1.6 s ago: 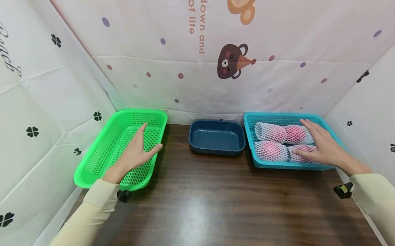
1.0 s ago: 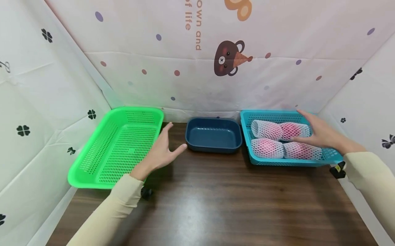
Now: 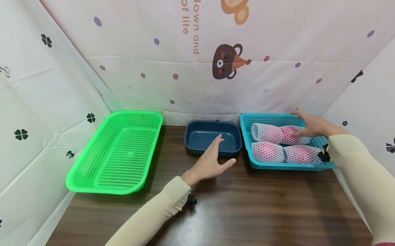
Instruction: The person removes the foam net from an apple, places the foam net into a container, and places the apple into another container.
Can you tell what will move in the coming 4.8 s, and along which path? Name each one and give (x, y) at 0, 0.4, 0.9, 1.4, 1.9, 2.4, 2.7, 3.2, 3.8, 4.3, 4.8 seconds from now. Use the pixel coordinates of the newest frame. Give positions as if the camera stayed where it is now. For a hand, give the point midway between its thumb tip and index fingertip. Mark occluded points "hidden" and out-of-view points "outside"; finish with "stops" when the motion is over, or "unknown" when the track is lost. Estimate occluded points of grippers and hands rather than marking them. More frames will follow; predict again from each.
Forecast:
red apple: (290, 134) (290, 134) (290, 134) (290, 134) (286, 134) (286, 135) (286, 135) (286, 135) (292, 130) (297, 123) (295, 119)
white foam net sleeve: (293, 135) (293, 135) (293, 135) (293, 135) (286, 135) (286, 136) (286, 136) (286, 137) (291, 131) (296, 124) (294, 120)
left hand: (231, 148) (244, 153) (255, 157) stops
right hand: (293, 124) (293, 130) (290, 133) (288, 134) (289, 136) (288, 137) (289, 137) (288, 137) (295, 131) (300, 124) (300, 121)

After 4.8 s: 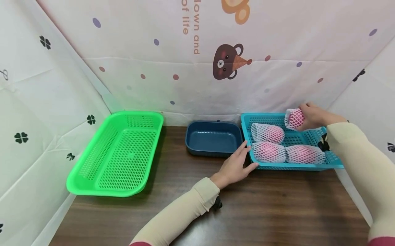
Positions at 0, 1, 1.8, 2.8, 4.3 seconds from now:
red apple: (297, 119) (299, 118) (297, 121) (287, 129) (261, 144)
white foam net sleeve: (295, 120) (297, 119) (295, 121) (285, 129) (259, 145)
left hand: (256, 156) (251, 152) (236, 147) (216, 149) (194, 155)
right hand: (301, 120) (300, 119) (296, 120) (286, 129) (258, 146)

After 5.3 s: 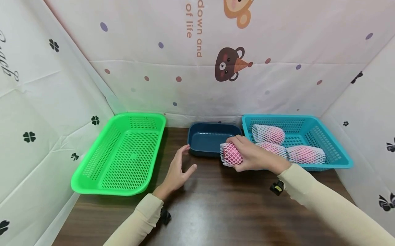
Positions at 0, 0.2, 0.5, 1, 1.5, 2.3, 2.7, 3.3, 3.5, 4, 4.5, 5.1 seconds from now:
red apple: (233, 154) (229, 156) (222, 158) (212, 164) (208, 168) stops
white foam net sleeve: (231, 154) (227, 156) (220, 158) (211, 164) (208, 168) (205, 170) (205, 170) (206, 170) (206, 170) (209, 169) (211, 170) (213, 169)
left hand: (193, 156) (193, 156) (193, 156) (191, 158) (191, 159) (190, 160) (191, 160) (191, 161) (191, 162) (193, 169) (199, 170) (204, 170)
right hand: (231, 155) (226, 156) (218, 160) (209, 165) (206, 169) (204, 171) (204, 171) (204, 172) (205, 172) (210, 170) (216, 169) (219, 170)

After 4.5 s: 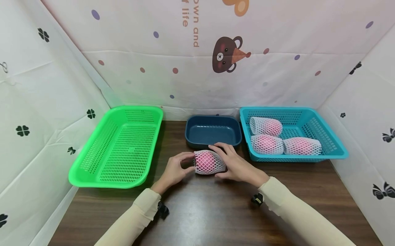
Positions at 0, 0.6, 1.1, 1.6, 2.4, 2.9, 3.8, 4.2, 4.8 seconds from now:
red apple: (207, 162) (206, 161) (206, 162) (206, 162) (203, 161) (200, 162) (195, 163) stops
white foam net sleeve: (209, 163) (211, 162) (212, 162) (213, 163) (210, 162) (210, 161) (216, 154) (217, 152) (213, 143)
right hand: (213, 162) (217, 163) (220, 162) (220, 163) (219, 160) (221, 159) (229, 152) (227, 149) (224, 144)

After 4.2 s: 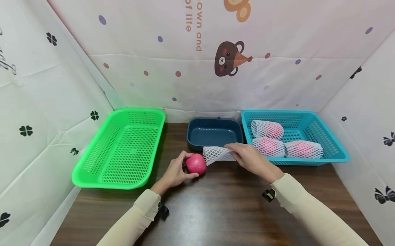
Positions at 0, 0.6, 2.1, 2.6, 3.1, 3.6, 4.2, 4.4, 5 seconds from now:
white foam net sleeve: (218, 154) (215, 145) (203, 125) (201, 128) (199, 130) (201, 131) (204, 132) stops
right hand: (228, 152) (226, 147) (209, 132) (206, 135) (204, 137) (205, 137) (207, 138) stops

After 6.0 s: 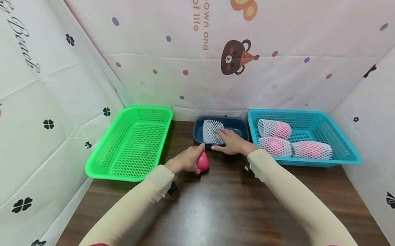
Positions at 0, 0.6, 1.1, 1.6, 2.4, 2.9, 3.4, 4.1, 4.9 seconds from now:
red apple: (201, 162) (200, 158) (195, 150) (189, 144) (176, 134) (167, 129) (158, 126) (148, 126) (139, 125)
left hand: (204, 163) (202, 159) (196, 152) (189, 146) (177, 133) (169, 128) (159, 126) (148, 126) (139, 125)
right hand: (214, 140) (211, 148) (205, 150) (201, 148) (189, 148) (181, 147) (172, 146) (163, 147) (159, 150)

